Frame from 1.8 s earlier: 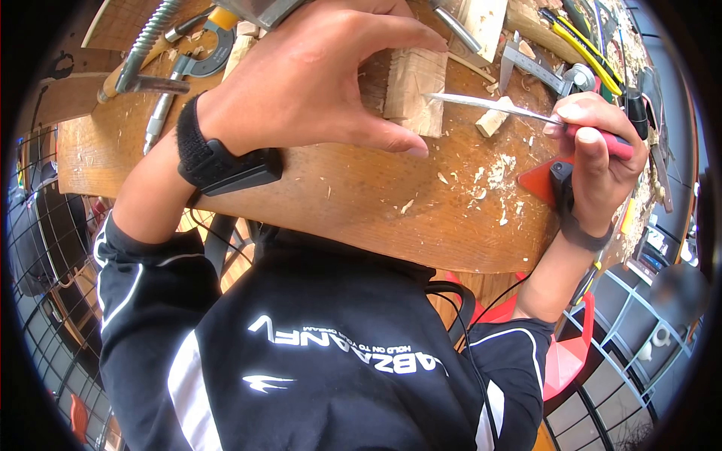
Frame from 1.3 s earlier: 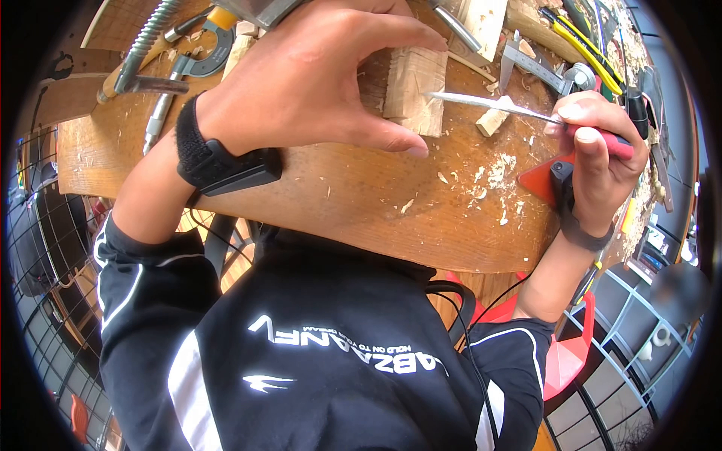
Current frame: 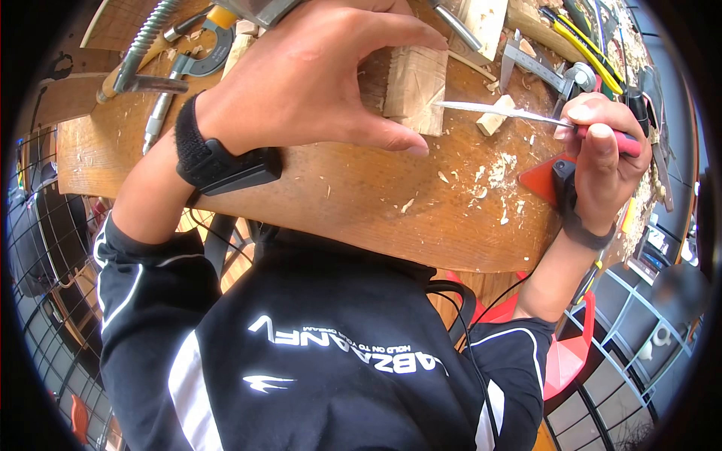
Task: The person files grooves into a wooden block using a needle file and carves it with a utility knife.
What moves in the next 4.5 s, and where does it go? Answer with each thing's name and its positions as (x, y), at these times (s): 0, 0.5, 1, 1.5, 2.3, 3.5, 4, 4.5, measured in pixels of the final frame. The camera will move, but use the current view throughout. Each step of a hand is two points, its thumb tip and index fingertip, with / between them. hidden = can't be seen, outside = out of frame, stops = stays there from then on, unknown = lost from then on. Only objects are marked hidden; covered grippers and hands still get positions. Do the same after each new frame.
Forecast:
right hand: (592, 132)/(573, 107) (590, 132)/(574, 110) (593, 129)/(576, 111) (601, 119)/(586, 101) (590, 134)/(581, 114) (589, 135)/(576, 115) (585, 136)/(573, 114) (584, 139)/(572, 118)

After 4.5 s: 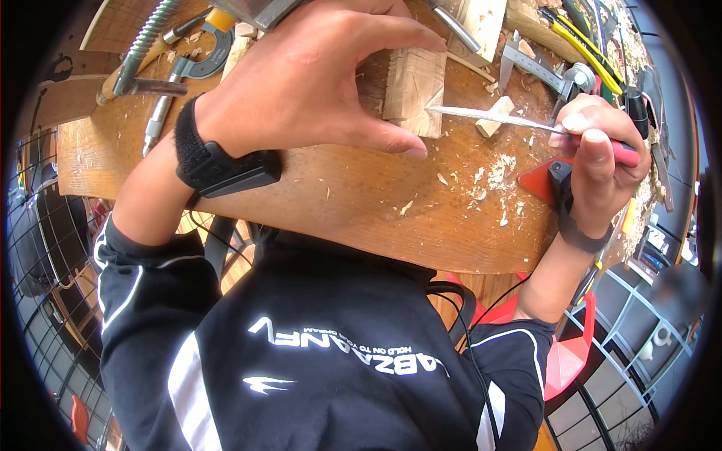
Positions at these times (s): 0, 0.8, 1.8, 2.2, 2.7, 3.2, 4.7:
red-handled needle file: (539, 125) (541, 122) (543, 121) (546, 122) (550, 115) (551, 112) (541, 122)
right hand: (583, 140)/(571, 119) (589, 138)/(574, 118) (590, 137)/(574, 119) (594, 128)/(578, 111) (591, 121)/(579, 108) (591, 124)/(574, 108) (588, 138)/(574, 121)

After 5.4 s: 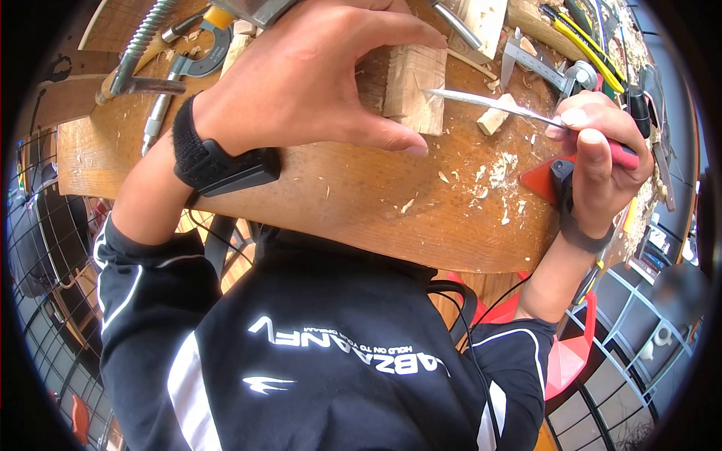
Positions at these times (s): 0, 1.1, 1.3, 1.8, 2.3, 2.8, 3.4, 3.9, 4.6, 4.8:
red-handled needle file: (539, 117) (539, 129) (535, 126) (537, 126) (534, 125) (535, 127) (536, 129) (544, 137) (548, 134) (540, 137)
right hand: (579, 136)/(574, 118) (578, 156)/(579, 132) (574, 156)/(575, 132) (588, 159)/(580, 129) (575, 155)/(573, 130) (572, 157)/(576, 134) (576, 159)/(575, 137) (591, 164)/(579, 135) (599, 151)/(582, 132) (595, 156)/(577, 133)

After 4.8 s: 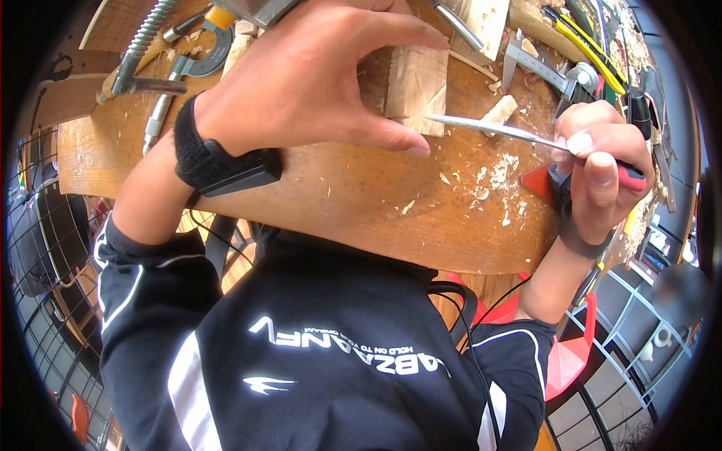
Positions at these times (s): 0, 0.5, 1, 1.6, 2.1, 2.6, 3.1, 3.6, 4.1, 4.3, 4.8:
red-handled needle file: (541, 140) (551, 138) (556, 136) (531, 126) (516, 136) (510, 138) (526, 133) (519, 137) (561, 78) (566, 71) hidden
right hand: (596, 159)/(579, 136) (610, 157)/(590, 138) (612, 147)/(593, 136) (556, 150)/(567, 132) (533, 150)/(542, 144) (526, 149)/(545, 151) (535, 143)/(555, 148) (532, 144)/(553, 149) (571, 105)/(582, 99) (571, 106)/(581, 97) (574, 89)/(582, 80)

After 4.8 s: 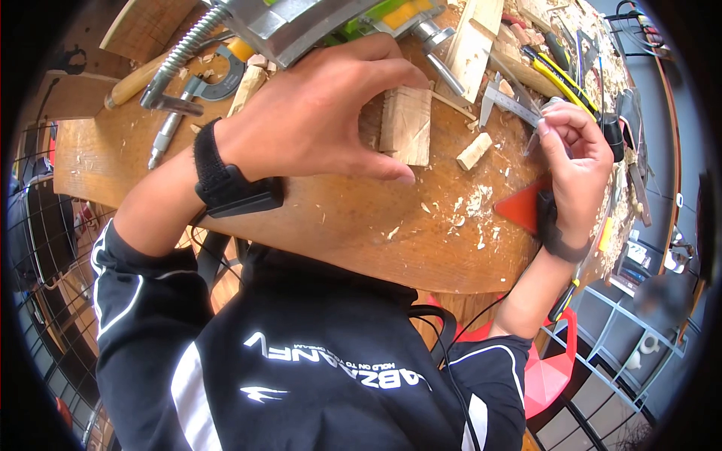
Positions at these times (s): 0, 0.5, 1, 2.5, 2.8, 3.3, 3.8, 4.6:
right hand: (544, 124)/(552, 115) (546, 122)/(552, 116) (560, 118)/(568, 110) (567, 170)/(553, 149) (560, 169)/(549, 151) (571, 160)/(557, 147) (566, 167)/(555, 149) (563, 175)/(552, 157)

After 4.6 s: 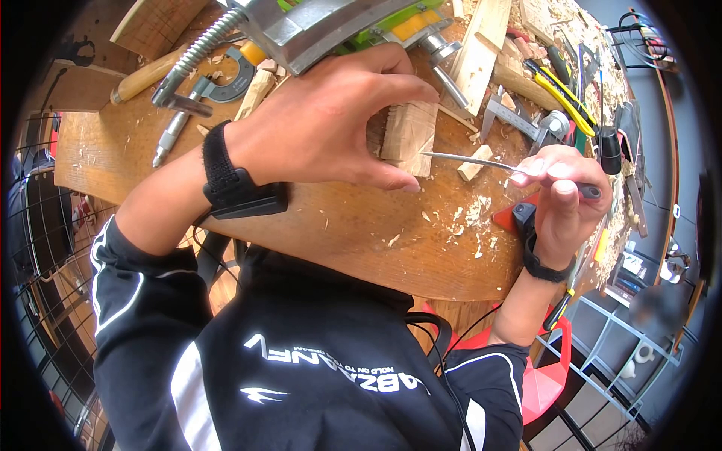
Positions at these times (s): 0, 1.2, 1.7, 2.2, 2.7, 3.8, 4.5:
gray-handled needle file: (513, 168) (526, 149) (513, 163) (518, 156) (520, 161) (512, 168) (522, 154)
right hand: (561, 188)/(551, 170) (572, 157)/(557, 150) (556, 181)/(548, 165) (563, 171)/(554, 157) (566, 178)/(557, 165) (559, 183)/(550, 170) (565, 166)/(555, 156)

